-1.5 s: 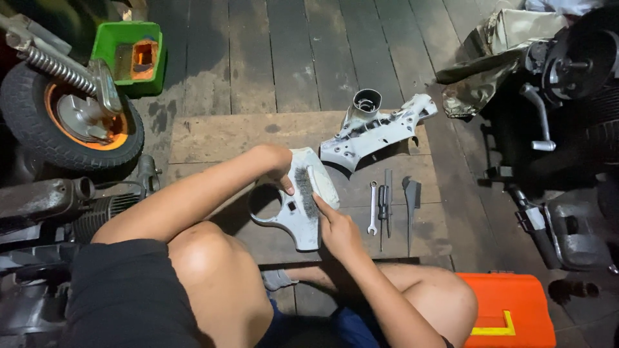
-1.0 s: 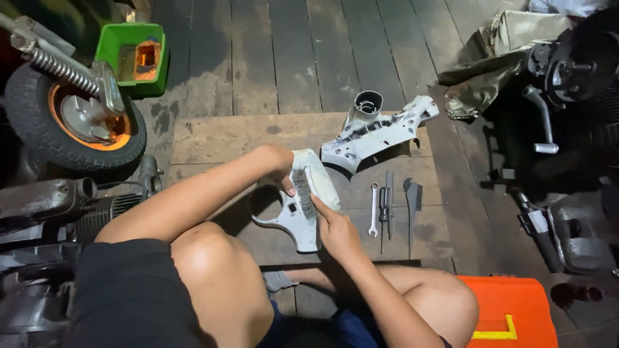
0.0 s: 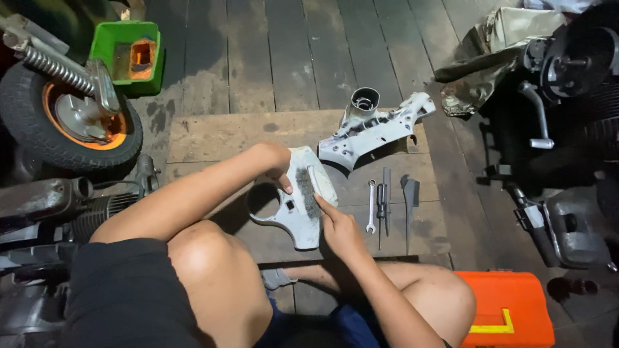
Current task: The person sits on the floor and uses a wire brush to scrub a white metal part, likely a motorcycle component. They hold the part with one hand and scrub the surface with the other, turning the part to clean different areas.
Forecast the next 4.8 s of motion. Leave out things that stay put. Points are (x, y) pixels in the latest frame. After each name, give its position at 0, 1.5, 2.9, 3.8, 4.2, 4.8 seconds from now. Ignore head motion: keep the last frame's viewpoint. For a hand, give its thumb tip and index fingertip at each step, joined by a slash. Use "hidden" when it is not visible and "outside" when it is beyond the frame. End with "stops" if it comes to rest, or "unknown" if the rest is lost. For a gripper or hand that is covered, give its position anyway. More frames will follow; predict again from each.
white-handled wire brush: (310, 191) (312, 195) (314, 207) (307, 190) (311, 198) (309, 193)
right hand: (329, 217)/(317, 198) (330, 221)/(318, 201) (331, 232)/(318, 211) (325, 213)/(313, 194) (327, 223)/(317, 204) (327, 218)/(316, 199)

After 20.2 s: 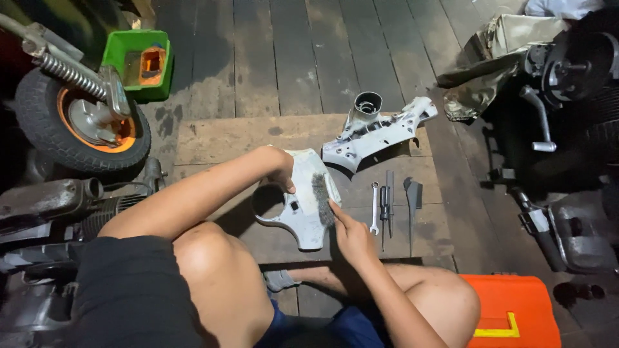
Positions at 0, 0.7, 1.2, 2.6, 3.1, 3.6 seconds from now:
white metal cover with ring opening: (302, 202) (301, 202) (304, 204) (302, 203) (303, 194) (291, 190)
white-handled wire brush: (325, 198) (324, 194) (331, 202) (332, 215) (335, 199) (335, 184)
left hand: (292, 194)/(279, 182) (293, 194)/(276, 181) (292, 194)/(289, 171) (297, 215)/(326, 165) (305, 204)/(305, 154) (296, 206)/(299, 158)
right hand: (340, 223)/(330, 203) (340, 220)/(329, 200) (346, 227)/(335, 207) (303, 250)/(334, 215) (317, 235)/(339, 203) (332, 217)/(338, 187)

